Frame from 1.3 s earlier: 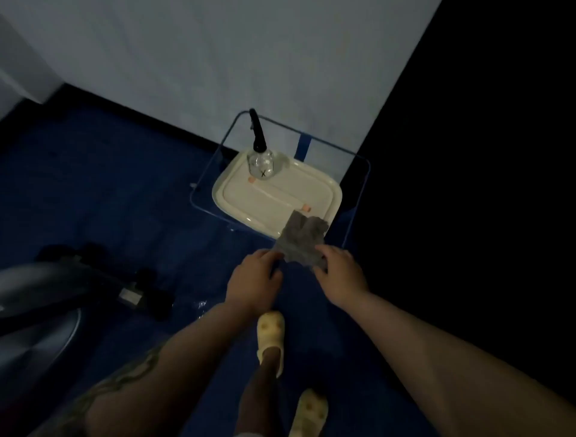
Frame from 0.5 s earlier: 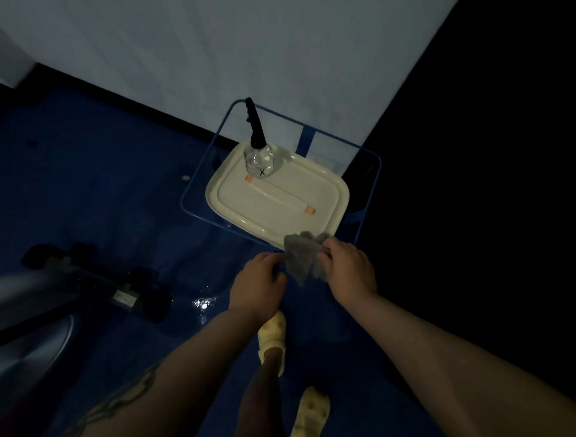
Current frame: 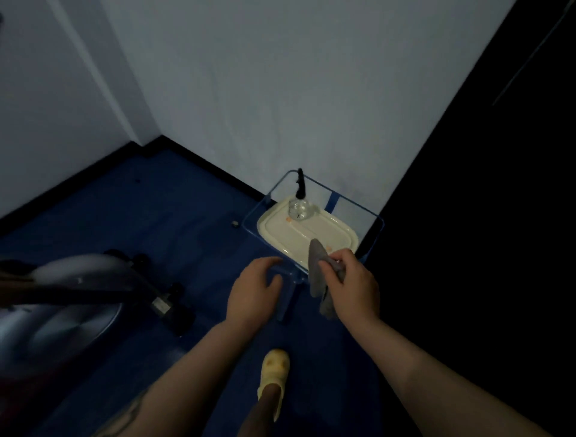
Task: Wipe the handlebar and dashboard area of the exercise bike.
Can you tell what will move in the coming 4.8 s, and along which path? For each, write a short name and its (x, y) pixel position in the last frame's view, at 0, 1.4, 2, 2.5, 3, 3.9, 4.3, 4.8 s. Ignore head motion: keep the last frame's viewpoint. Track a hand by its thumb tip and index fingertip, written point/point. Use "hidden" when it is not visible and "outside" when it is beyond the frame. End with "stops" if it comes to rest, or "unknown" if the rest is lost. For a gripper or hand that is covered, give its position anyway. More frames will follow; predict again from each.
gray cleaning cloth: (322, 273) outside outside outside outside outside outside outside
left hand: (277, 276)/(282, 258) outside outside outside outside outside outside outside
right hand: (320, 261)/(328, 267) outside outside outside outside outside outside outside

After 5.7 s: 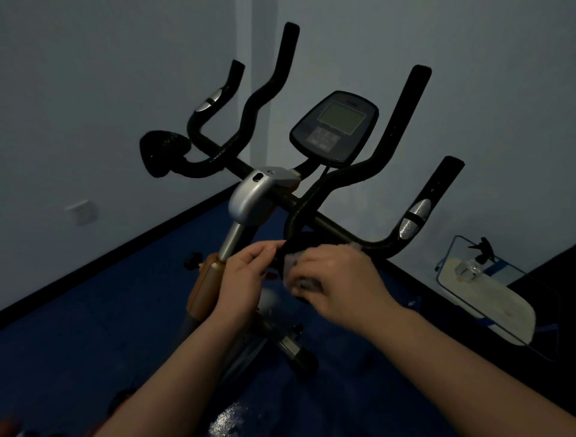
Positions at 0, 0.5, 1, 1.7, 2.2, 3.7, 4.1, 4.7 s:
gray cleaning cloth: (300, 271) (320, 282) (367, 245) (357, 290) (375, 241) (413, 202) (420, 189) (425, 176)
left hand: (271, 244)/(286, 241) (273, 247)/(287, 242) (288, 246)/(296, 236) (303, 239)/(306, 225) (319, 236)/(322, 224) (371, 206)/(387, 197) (372, 212)/(382, 215) (370, 216)/(379, 217)
right hand: (294, 294)/(289, 285) (317, 298)/(309, 293) (343, 233)/(345, 229) (343, 265)/(347, 269) (377, 261)/(363, 240) (425, 214)/(414, 205) (434, 192)/(421, 188) (424, 180)/(419, 180)

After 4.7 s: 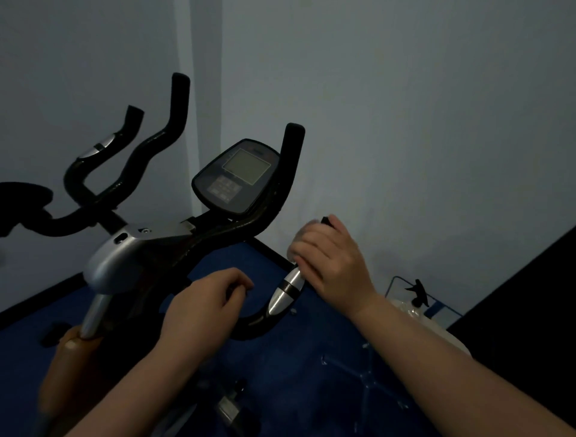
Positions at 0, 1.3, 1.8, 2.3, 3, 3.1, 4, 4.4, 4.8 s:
gray cleaning cloth: (304, 239) (296, 254) (283, 295) (198, 312) (263, 298) (283, 278) (278, 298) (310, 258) (311, 220)
left hand: (242, 285)/(251, 287) (224, 276)/(240, 274) (161, 303)/(174, 294) (154, 304)/(163, 297) (183, 302)/(199, 289) (200, 290)/(216, 279) (206, 298)/(225, 289) (207, 297)/(223, 291) (200, 293)/(212, 282)
right hand: (301, 243)/(300, 241) (293, 276)/(282, 259) (237, 324)/(234, 315) (195, 291)/(207, 288) (266, 311)/(267, 279) (279, 295)/(289, 261) (276, 294)/(312, 283) (307, 249)/(332, 241) (303, 228)/(324, 199)

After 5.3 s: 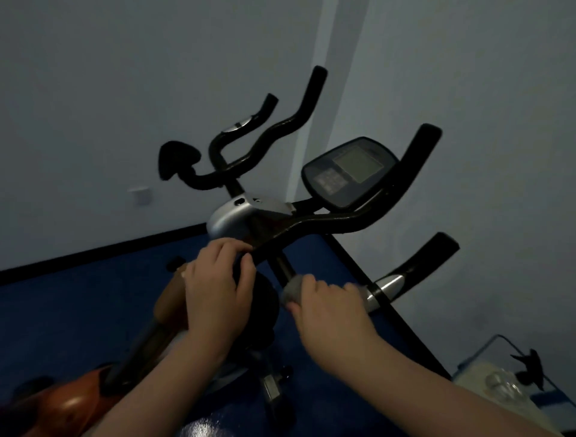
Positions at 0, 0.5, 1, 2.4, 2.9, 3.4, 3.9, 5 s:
gray cleaning cloth: (298, 288) (277, 268) (286, 273) (424, 256) (334, 307) (288, 288) (284, 232) (246, 243)
left hand: (246, 256)/(251, 252) (242, 255)/(247, 254) (262, 263)/(266, 266) (304, 263)/(302, 278) (294, 253)/(300, 264) (224, 242)/(237, 243) (217, 247)/(228, 258) (227, 252)/(240, 255)
right hand: (285, 297)/(302, 282) (269, 264)/(280, 259) (276, 282)/(294, 258) (425, 260)/(467, 247) (327, 320)/(335, 299) (283, 280)/(292, 270) (276, 226)/(270, 209) (249, 243)/(245, 241)

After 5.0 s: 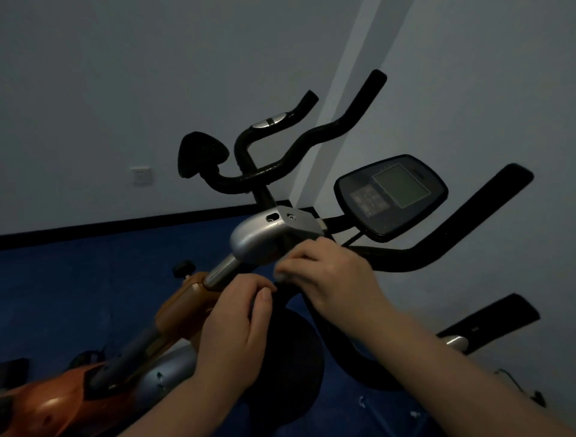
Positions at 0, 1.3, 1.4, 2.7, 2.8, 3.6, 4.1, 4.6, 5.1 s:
gray cleaning cloth: (284, 275) (349, 249) (391, 251) (439, 258) (426, 251) (432, 264) (336, 259) (296, 270) (304, 236)
left hand: (266, 288)/(279, 290) (310, 273)/(325, 266) (312, 274)/(326, 266) (349, 234)/(365, 239) (351, 240)/(364, 241) (349, 248)/(358, 248) (277, 280)/(295, 273) (272, 282)/(287, 280) (271, 281)/(285, 279)
right hand: (288, 275)/(282, 270) (355, 260)/(348, 247) (389, 268)/(383, 250) (445, 242)/(444, 230) (409, 252)/(409, 242) (431, 261)/(434, 252) (330, 257)/(328, 248) (289, 265)/(288, 259) (287, 240)/(294, 234)

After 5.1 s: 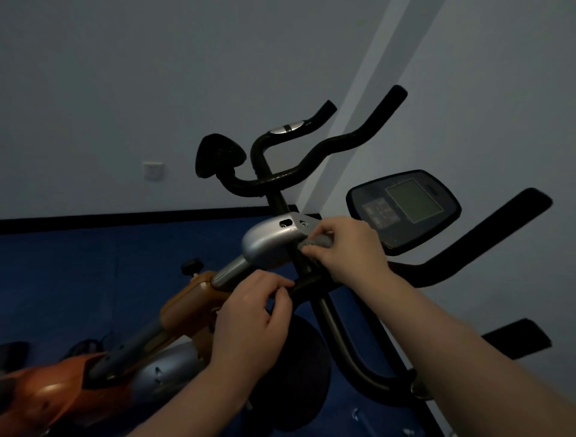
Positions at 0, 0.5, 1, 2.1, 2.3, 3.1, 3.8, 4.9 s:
gray cleaning cloth: (316, 244) (308, 255) (308, 286) (389, 282) (372, 268) (532, 205) (442, 271) (377, 265)
left hand: (283, 287)/(296, 286) (284, 289)/(297, 289) (268, 289)/(289, 293) (311, 265)/(331, 264) (317, 269)/(334, 264) (362, 272)/(373, 249) (362, 273)/(373, 249) (270, 284)/(292, 293)
right hand: (299, 247)/(306, 242) (297, 262)/(296, 258) (301, 289)/(293, 271) (383, 263)/(387, 245) (364, 265)/(362, 250) (517, 207)/(516, 197) (463, 270)/(454, 250) (382, 249)/(371, 240)

